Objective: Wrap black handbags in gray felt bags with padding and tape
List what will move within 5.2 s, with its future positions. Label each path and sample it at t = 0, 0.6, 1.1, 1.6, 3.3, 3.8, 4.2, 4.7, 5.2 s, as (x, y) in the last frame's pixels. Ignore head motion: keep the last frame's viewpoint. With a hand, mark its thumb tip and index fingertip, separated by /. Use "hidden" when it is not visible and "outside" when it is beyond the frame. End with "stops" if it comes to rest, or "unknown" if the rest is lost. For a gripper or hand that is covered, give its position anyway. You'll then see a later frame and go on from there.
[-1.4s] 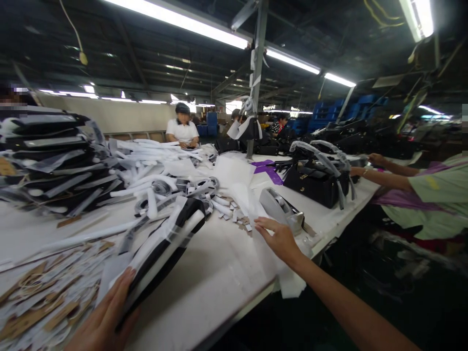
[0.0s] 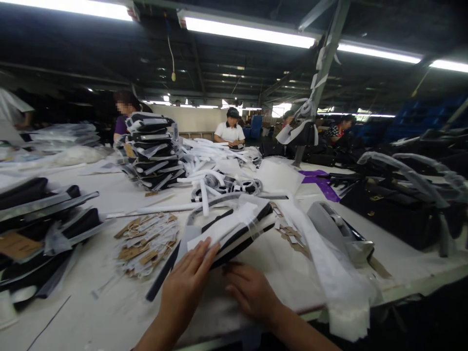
black handbag in gray felt wrap with white padding: (228, 232) (241, 274) (237, 272) (237, 270) hidden hidden hidden (238, 255) (239, 256)
translucent white wrapping strip: (233, 283) (231, 235) (228, 235) (238, 290) (229, 237) (229, 236) (230, 232) (227, 230) (226, 243)
left hand: (205, 263)/(217, 245) (242, 319)/(256, 301) (242, 313)/(254, 298) (242, 314)/(251, 302) unknown
right hand: (227, 284)/(218, 271) (228, 232)/(232, 231) (218, 227)/(224, 227) (230, 244)/(232, 244) (221, 228)/(220, 230) (220, 229)/(222, 228) (221, 225)/(223, 224) (220, 223)/(222, 223) (229, 246)/(227, 248)

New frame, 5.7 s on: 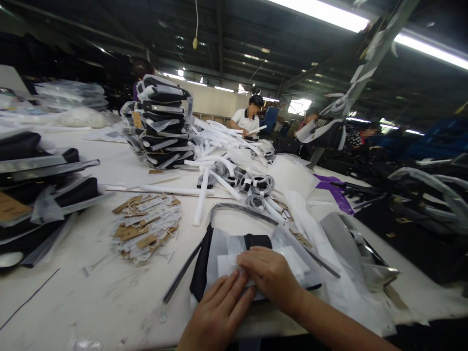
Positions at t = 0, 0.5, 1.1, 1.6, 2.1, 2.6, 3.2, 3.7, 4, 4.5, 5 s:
translucent white wrapping strip: (236, 251) (237, 253) (246, 274) (238, 259) (233, 257) (235, 258) (264, 332) (235, 341) (241, 348) (243, 317) (235, 273)
left hand: (238, 303)/(255, 289) (235, 304)/(245, 290) (236, 310)/(252, 291) (232, 311)/(251, 294) (231, 309)/(250, 293) (237, 301)/(252, 285) (236, 293)/(251, 279) (232, 291)/(246, 279) (230, 293)/(245, 281) (229, 301)/(244, 283) (223, 302)/(234, 289)
right hand: (245, 263)/(236, 266) (252, 279)/(239, 277) (258, 315)/(244, 308) (243, 240)/(241, 239) unknown

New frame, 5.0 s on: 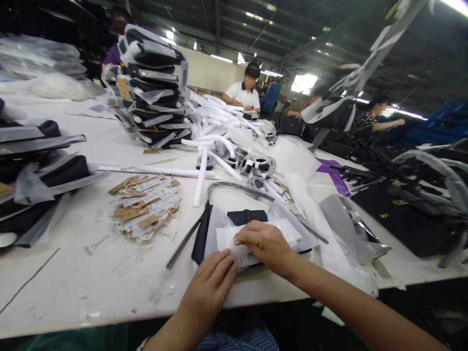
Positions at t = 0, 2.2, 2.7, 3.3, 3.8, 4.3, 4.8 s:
translucent white wrapping strip: (240, 252) hidden hidden (237, 241) (233, 243) (231, 243) (234, 249)
piece of clear tape: hidden (386, 231) (400, 270) (394, 273) (283, 313) (236, 246) (233, 245)
right hand: (239, 239)/(234, 245) (394, 220)/(390, 227) (414, 273)/(406, 277) (416, 297)/(393, 284) (295, 323)/(292, 312) (242, 251)/(245, 245) (235, 244)/(236, 239)

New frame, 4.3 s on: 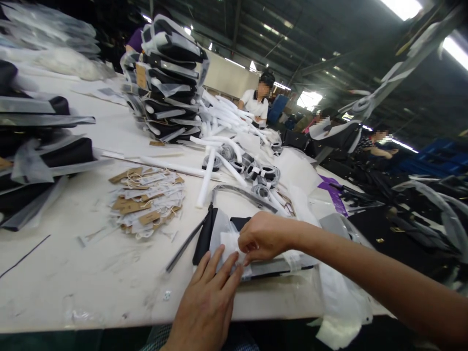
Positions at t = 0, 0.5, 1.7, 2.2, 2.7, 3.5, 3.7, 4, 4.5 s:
piece of clear tape: (241, 256) (236, 254) (234, 244) (235, 242) (236, 239) (235, 239) (235, 240) (236, 240) (233, 236)
left hand: (228, 287)/(246, 264) (235, 292)/(244, 269) (234, 296)/(247, 276) (237, 292)/(248, 279) (227, 286)/(246, 279) (237, 288)/(246, 278) stops
right hand: (247, 262)/(251, 256) (238, 253)/(239, 248) (229, 240)/(232, 225) (237, 253)/(224, 208) (237, 224)/(238, 222) (238, 223)/(238, 222) (235, 224)/(236, 226) (238, 221)/(237, 227) (241, 217)/(238, 223)

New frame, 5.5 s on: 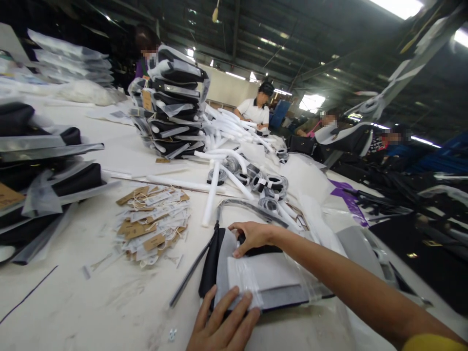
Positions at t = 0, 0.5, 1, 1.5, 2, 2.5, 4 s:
black handbag in gray felt wrap with white padding: (262, 269) (260, 270) (264, 277) (275, 291) (267, 270) (265, 282) (254, 254)
translucent white wrapping strip: (245, 276) (247, 275) (246, 282) (249, 287) (246, 277) (252, 315) hidden
left hand: (249, 325)/(258, 310) (246, 336)/(261, 313) (244, 347)/(262, 319) outside (222, 251)/(214, 236) (216, 245)/(230, 215) (291, 215)/(260, 245)
right hand: (236, 261)/(226, 235) (236, 256)/(228, 230) (232, 270)/(230, 228) (246, 242)/(242, 234) (320, 270)/(315, 250) (298, 249)/(299, 225) (283, 206)/(272, 196)

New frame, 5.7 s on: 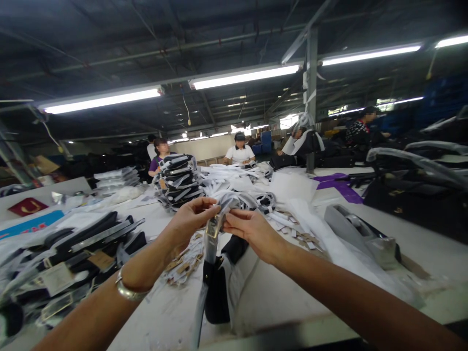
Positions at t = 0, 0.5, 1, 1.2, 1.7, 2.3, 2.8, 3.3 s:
black handbag in gray felt wrap with white padding: (230, 276) (237, 262) (238, 259) (238, 253) (238, 250) (235, 251) (235, 254) (236, 256)
small brown cardboard strip: hidden hidden hidden hidden hidden (274, 219) (281, 245) (284, 251)
left hand: (224, 207)/(219, 204) (223, 206)/(222, 210) (224, 205)/(224, 212) (221, 205)/(222, 212) (225, 206)/(224, 211) (223, 205)/(225, 210) (225, 206)/(224, 212) (224, 206)/(223, 214)
right hand: (223, 215)/(218, 214) (255, 206)/(255, 211) (291, 228)/(293, 224) (295, 229)/(298, 230) (296, 233)/(288, 228) (273, 218)/(272, 219) (279, 236)/(279, 237) (284, 245)/(287, 248)

